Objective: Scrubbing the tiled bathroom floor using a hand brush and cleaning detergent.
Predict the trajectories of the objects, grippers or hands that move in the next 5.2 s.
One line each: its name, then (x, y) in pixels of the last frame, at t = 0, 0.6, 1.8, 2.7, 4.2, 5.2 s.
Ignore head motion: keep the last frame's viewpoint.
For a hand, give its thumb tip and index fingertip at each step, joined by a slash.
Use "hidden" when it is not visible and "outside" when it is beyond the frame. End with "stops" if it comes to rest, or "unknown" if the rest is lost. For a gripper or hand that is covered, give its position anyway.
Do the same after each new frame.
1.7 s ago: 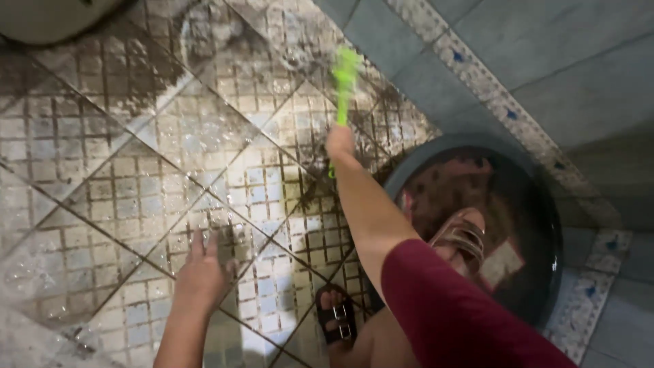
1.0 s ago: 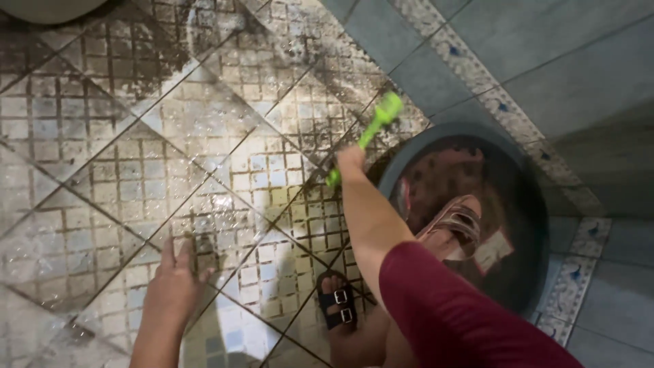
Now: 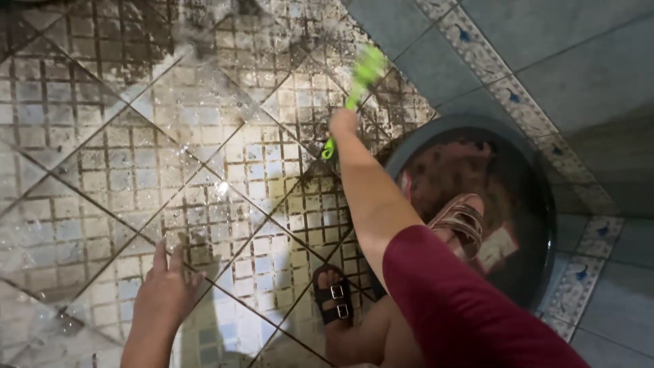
green long-handled scrub brush: (357, 93) (350, 157) (305, 117) (313, 143) (273, 64) (227, 123)
left hand: (203, 275)/(178, 243) (203, 268)/(179, 236) (203, 278)/(173, 245) (188, 280)/(154, 249) (114, 309)/(72, 296) (124, 301)/(83, 286)
right hand: (338, 110)/(338, 114) (330, 189)/(330, 196) (311, 171)/(311, 177) (301, 176)/(304, 182) (292, 104)/(300, 106) (258, 171)/(264, 172)

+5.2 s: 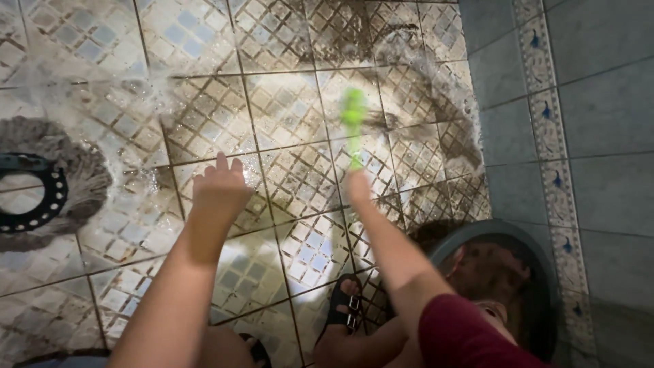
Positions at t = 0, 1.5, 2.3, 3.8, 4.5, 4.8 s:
green long-handled scrub brush: (355, 129) (406, 74) (372, 59) (338, 63) (274, 74) (385, 71)
left hand: (252, 191)/(234, 161) (317, 132)/(302, 108) (321, 89)/(306, 64) (240, 141)/(219, 114) (237, 151)/(220, 126) (223, 156)/(206, 130)
right hand: (348, 175)/(350, 178) (416, 112)/(425, 114) (380, 105)/(380, 107) (334, 112)/(335, 117) (302, 130)/(305, 130) (378, 113)/(388, 119)

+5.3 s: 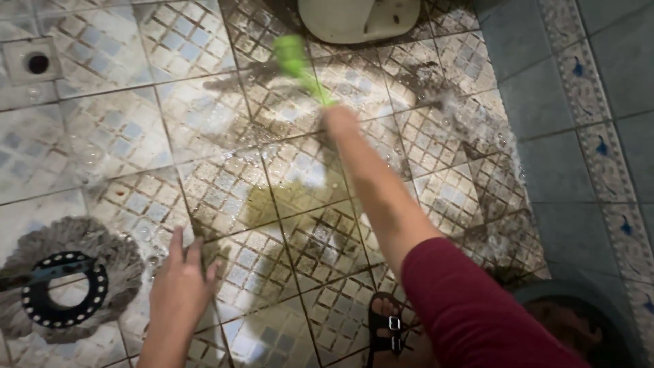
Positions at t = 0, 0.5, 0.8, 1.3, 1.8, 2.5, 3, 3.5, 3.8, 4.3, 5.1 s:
green long-handled scrub brush: (306, 75) (315, 77) (282, 127) (286, 125) (304, 102) (308, 145) (327, 167) (302, 143) (272, 118) (285, 195) (264, 134)
left hand: (217, 264)/(199, 240) (216, 266)/(199, 239) (217, 261)/(199, 234) (217, 263)/(199, 236) (214, 269)/(199, 244) (228, 259)/(215, 235) (228, 262)/(210, 234) (227, 266)/(210, 237) (225, 269)/(205, 244) (218, 268)/(197, 241) (210, 278)/(189, 250)
right hand: (327, 117)/(330, 117) (318, 121)/(325, 126) (322, 164)/(327, 165) (319, 169)/(327, 167) (327, 139)/(333, 146) (323, 193)/(327, 191) (363, 201)/(375, 200) (323, 196)/(325, 198) (306, 149)/(317, 151) (310, 239)/(321, 238) (298, 174)/(305, 172)

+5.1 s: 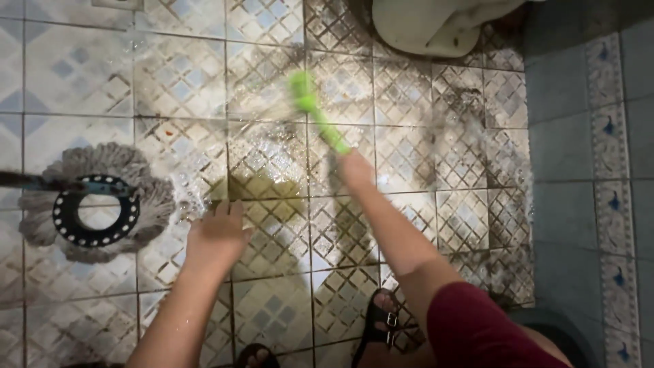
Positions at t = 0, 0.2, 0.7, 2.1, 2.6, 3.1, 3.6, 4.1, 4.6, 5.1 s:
green long-handled scrub brush: (316, 113) (298, 123) (225, 101) (405, 115) (388, 79) (365, 82) (380, 113) (360, 120) (398, 112) (480, 91)
left hand: (249, 232)/(235, 200) (255, 227)/(241, 198) (261, 226)/(246, 199) (260, 228)/(249, 201) (262, 232)/(250, 203) (264, 230)/(254, 200) (263, 226)/(255, 197) (290, 210)/(277, 176) (362, 200)/(351, 170) (392, 208)/(385, 181)
right hand: (338, 159)/(343, 159) (307, 181)/(307, 181) (259, 149)/(246, 122) (409, 168)/(413, 154) (401, 130)/(402, 109) (380, 133)/(380, 126) (404, 166)/(402, 147) (387, 166)/(391, 157) (412, 156)/(411, 156) (465, 126)/(462, 128)

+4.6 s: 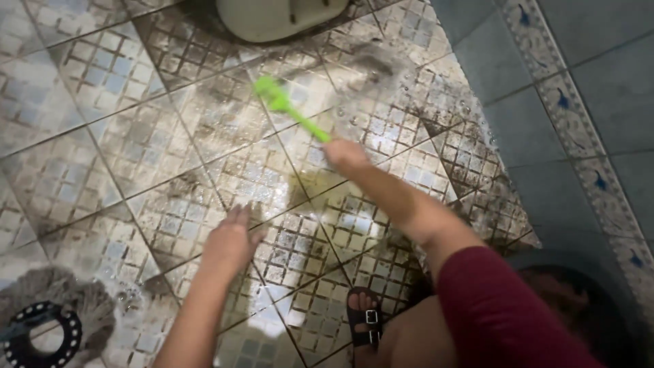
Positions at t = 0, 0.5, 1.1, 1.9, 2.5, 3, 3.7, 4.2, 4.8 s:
green long-handled scrub brush: (291, 110) (376, 41) (350, 81) (421, 103) (459, 134) (430, 160) (457, 123) (422, 117) (399, 135)
left hand: (264, 232)/(244, 205) (301, 225)/(287, 198) (321, 228)/(303, 199) (315, 237)/(303, 208) (326, 242)/(313, 211) (351, 233)/(343, 200) (340, 235)/(332, 206) (328, 232)/(316, 205) (329, 244)/(319, 218)
right hand: (326, 148)/(328, 146) (378, 86)/(378, 88) (366, 129)/(366, 129) (424, 148)/(432, 154) (466, 176)/(472, 182) (451, 208)/(459, 206) (437, 177)/(441, 182) (421, 168)/(425, 174) (412, 190)/(413, 188)

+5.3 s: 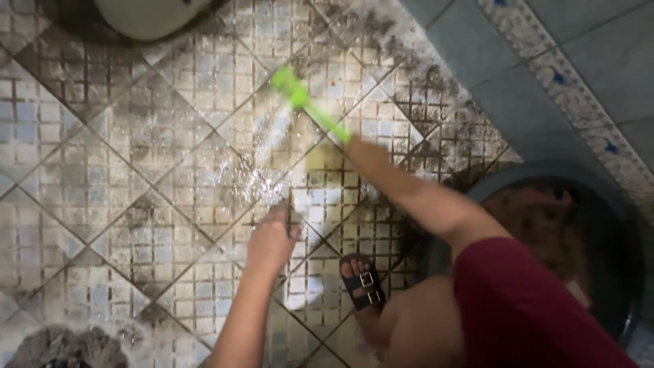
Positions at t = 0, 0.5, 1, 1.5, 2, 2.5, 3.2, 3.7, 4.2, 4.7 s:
green long-handled scrub brush: (309, 105) (376, 91) (375, 44) (402, 57) (374, 59) outside (258, 31) (314, 31) (375, 20) (237, 131)
left hand: (299, 227)/(282, 201) (312, 229)/(298, 204) (298, 223)/(282, 201) (296, 216)/(281, 196) (297, 204)/(280, 179) (272, 218)/(253, 196) (274, 217)/(255, 194) (259, 230)/(237, 208) (253, 231)/(231, 211) (248, 227)/(227, 210)
right hand: (348, 151)/(354, 152) (395, 144)/(399, 146) (392, 100)/(391, 98) (412, 99)/(422, 107) (381, 105)/(385, 112) (361, 44)/(375, 25) (291, 85)/(297, 92) (333, 84)/(338, 92) (378, 69)/(383, 57) (293, 154)/(275, 142)

